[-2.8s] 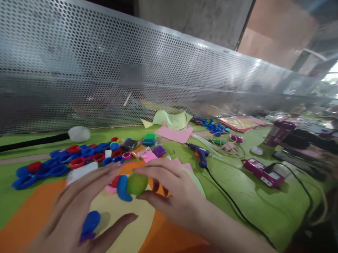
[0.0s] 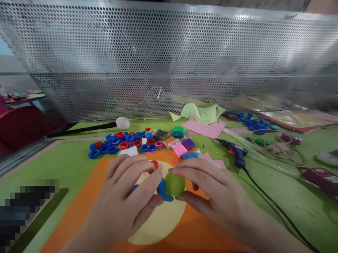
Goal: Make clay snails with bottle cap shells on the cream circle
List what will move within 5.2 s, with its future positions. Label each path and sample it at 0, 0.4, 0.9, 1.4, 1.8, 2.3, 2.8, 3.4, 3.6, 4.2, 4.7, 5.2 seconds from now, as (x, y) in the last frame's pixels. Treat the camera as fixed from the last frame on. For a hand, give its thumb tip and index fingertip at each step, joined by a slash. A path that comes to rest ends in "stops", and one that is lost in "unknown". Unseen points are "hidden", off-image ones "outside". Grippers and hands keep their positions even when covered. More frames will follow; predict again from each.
blue clay snail with green bottle cap shell: (172, 185) (173, 184) (173, 181) (170, 180) (172, 178) (170, 179) (173, 169) (172, 171) (172, 173) (170, 170) (166, 181) (180, 165)
left hand: (156, 194)/(163, 180) (161, 209)/(165, 177) (164, 209)/(167, 174) (155, 199)/(165, 167) (146, 158)/(148, 151) (145, 169)/(147, 157) (155, 192)/(163, 165) (166, 207)/(163, 169) (165, 208)/(163, 169) (141, 173)/(144, 175) (154, 180)/(152, 198) (147, 172)/(145, 195)
right hand: (181, 192)/(174, 174) (181, 193)/(175, 173) (182, 185)/(174, 170) (180, 185)/(173, 170) (179, 183)/(172, 171) (176, 186)/(170, 174) (180, 166)/(178, 172) (178, 167)/(176, 177) (178, 170)/(176, 176) (174, 178)/(168, 166) (172, 186)/(164, 175) (185, 172)/(179, 159)

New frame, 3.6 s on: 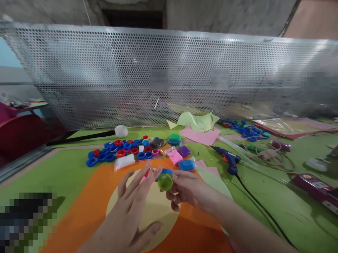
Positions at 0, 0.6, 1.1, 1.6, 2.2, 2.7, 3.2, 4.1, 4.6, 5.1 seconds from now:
blue clay snail with green bottle cap shell: (165, 180) (164, 177) (158, 188) (173, 172) (185, 202) (176, 194) (175, 192) (181, 179) stops
left hand: (157, 213)/(156, 175) (136, 180)/(139, 182) (148, 186)/(146, 204) (141, 178)/(139, 201) (151, 187)/(147, 209) (156, 197)/(152, 210) (157, 199)/(155, 211) stops
right hand: (169, 176)/(169, 182) (167, 184)/(162, 173) (164, 192)/(157, 182) (178, 179)/(173, 166) (193, 206)/(182, 196) (187, 197)/(174, 192) (185, 203)/(174, 190) (191, 169)/(188, 165) (195, 163)/(199, 158) (194, 162)/(197, 160)

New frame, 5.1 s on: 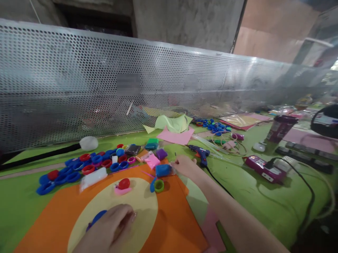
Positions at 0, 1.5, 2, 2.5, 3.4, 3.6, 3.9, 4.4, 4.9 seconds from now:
plastic bag of blue clay: (164, 170) (130, 214) (129, 209) (132, 222) (137, 218) (137, 217) (137, 216) (141, 206) (141, 207)
right hand: (172, 165)/(175, 163) (123, 245)/(144, 238) (134, 232)/(154, 226) (132, 237)/(120, 206) (135, 241)/(127, 207) (134, 240)/(126, 205) (134, 241)/(126, 206) (139, 221)/(132, 195) (139, 227)/(131, 195)

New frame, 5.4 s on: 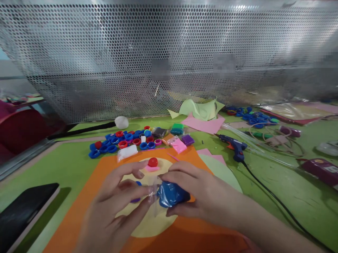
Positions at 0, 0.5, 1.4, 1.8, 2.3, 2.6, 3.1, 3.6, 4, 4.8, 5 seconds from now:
plastic bag of blue clay: (171, 194) (174, 187) (171, 191) (166, 192) (198, 152) (203, 152) (191, 173) (182, 201) (181, 207) (180, 201) (179, 204)
small piece of blue clay: (155, 196) (156, 202) hidden hidden (150, 171) (151, 186) hidden hidden hidden hidden hidden
left hand: (145, 191)/(150, 195) (147, 193)/(151, 201) (148, 197)/(154, 199) (147, 197)/(153, 199) (143, 169)/(151, 177) (153, 177)/(154, 184) (163, 184)/(155, 197) (163, 201)/(157, 219) (164, 205)/(157, 224) (162, 202)/(161, 221) (162, 206)/(159, 223)
right hand: (169, 214)/(160, 180) (172, 201)/(164, 177) (169, 206)/(160, 180) (168, 203)/(159, 184) (193, 156)/(195, 147) (197, 158)/(200, 153) (183, 157)/(185, 172) (171, 185)/(182, 201) (169, 184)/(182, 202) (163, 204)/(172, 204) (158, 204)/(172, 206)

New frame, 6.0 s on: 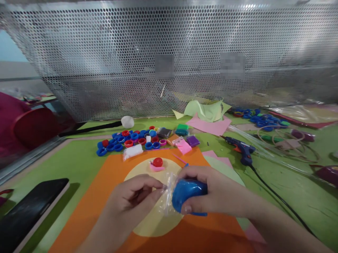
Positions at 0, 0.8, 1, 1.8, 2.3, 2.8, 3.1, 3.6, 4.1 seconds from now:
plastic bag of blue clay: (186, 196) (189, 206) (186, 205) (185, 206) (186, 201) (186, 194) (197, 168) (210, 159) (215, 164)
small piece of blue clay: hidden hidden hidden hidden hidden (163, 198) (157, 176) (165, 204) (165, 204)
left hand: (159, 194)/(160, 194) (166, 203)/(154, 206) (162, 204)/(157, 206) (162, 204)/(163, 211) (164, 204)/(162, 212) (152, 198)/(154, 203) (159, 173)/(152, 181) (158, 182)/(157, 180) (169, 195)/(172, 183)
right hand: (180, 215)/(177, 194) (185, 232)/(177, 204) (181, 228)/(176, 205) (177, 230)/(175, 206) (178, 226)/(177, 201) (179, 209)/(177, 191) (192, 167)/(189, 159) (199, 146)/(198, 155) (206, 148)/(207, 160)

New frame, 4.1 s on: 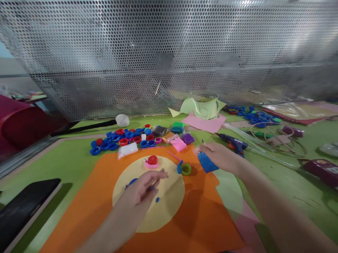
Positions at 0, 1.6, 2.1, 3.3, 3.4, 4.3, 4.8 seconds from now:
plastic bag of blue clay: (207, 161) (208, 160) (189, 149) stops
small piece of blue clay: (157, 200) hidden (163, 194) (162, 188) (161, 187) (164, 179) (163, 181)
right hand: (200, 146)/(201, 157) (202, 156)/(206, 154) (194, 148)/(195, 135) (160, 192)/(163, 193) (162, 187)/(163, 191) (168, 177)/(160, 178) (167, 180)/(160, 181)

